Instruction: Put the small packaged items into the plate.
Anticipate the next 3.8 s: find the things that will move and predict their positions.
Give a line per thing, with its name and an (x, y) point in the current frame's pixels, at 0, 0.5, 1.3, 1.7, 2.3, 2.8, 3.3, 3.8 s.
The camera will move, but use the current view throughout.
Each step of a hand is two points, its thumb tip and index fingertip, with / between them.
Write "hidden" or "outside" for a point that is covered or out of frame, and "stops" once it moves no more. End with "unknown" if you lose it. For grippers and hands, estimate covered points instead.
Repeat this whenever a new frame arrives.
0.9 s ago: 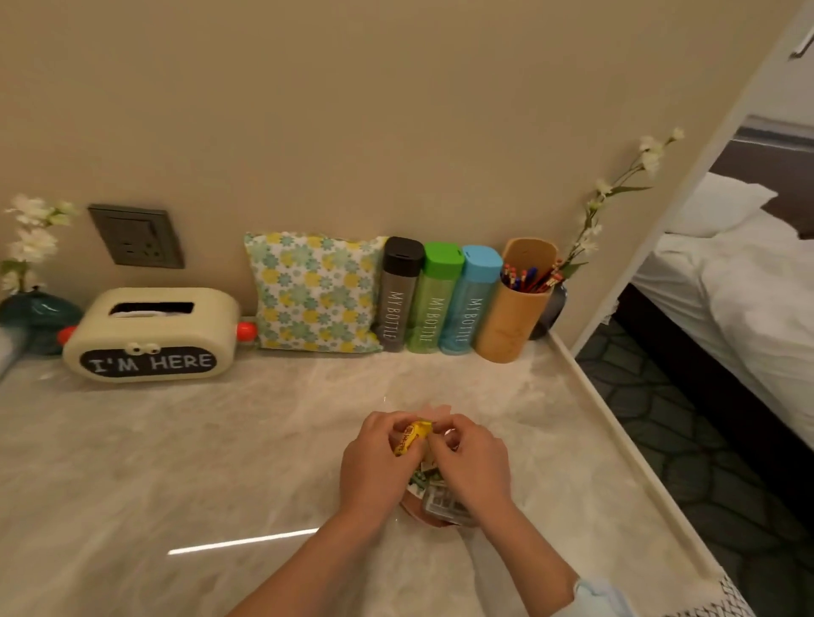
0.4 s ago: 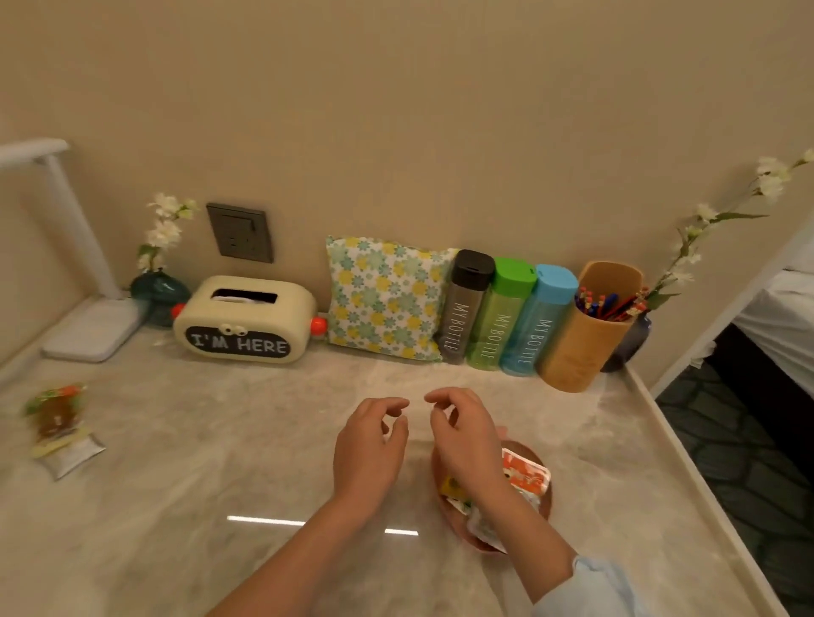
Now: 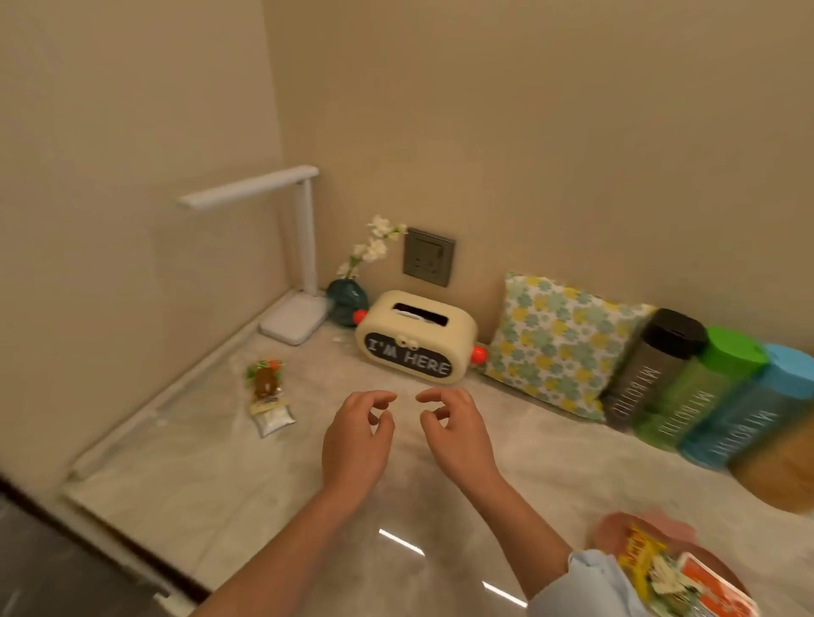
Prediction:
yellow snack packet: (639, 557) (639, 557) (639, 557) (639, 557) (639, 557) (639, 557) (639, 557) (778, 584)
small silver-white packet: (273, 420) (273, 420) (271, 414) (291, 426) (487, 459) (668, 569) (665, 609) outside
brown snack packet with green and orange top: (265, 383) (265, 383) (287, 384) (309, 403) (511, 445) (726, 581) (724, 613) outside
pink plate: (672, 575) (672, 575) (672, 575) (672, 575) (672, 575) (672, 575) outside outside
left hand: (387, 410)/(395, 391) (275, 408)/(247, 374) (283, 413)/(267, 373) (290, 422)/(293, 388) (482, 457)/(506, 426) (681, 575)/(710, 551) (647, 569)/(626, 515) (766, 611)/(758, 570)
right hand: (422, 410)/(414, 394) (282, 383)/(285, 368) (265, 387)/(303, 356) (303, 400)/(310, 397) (517, 442)/(508, 426) (704, 574)/(720, 544) (732, 613)/(747, 580) outside

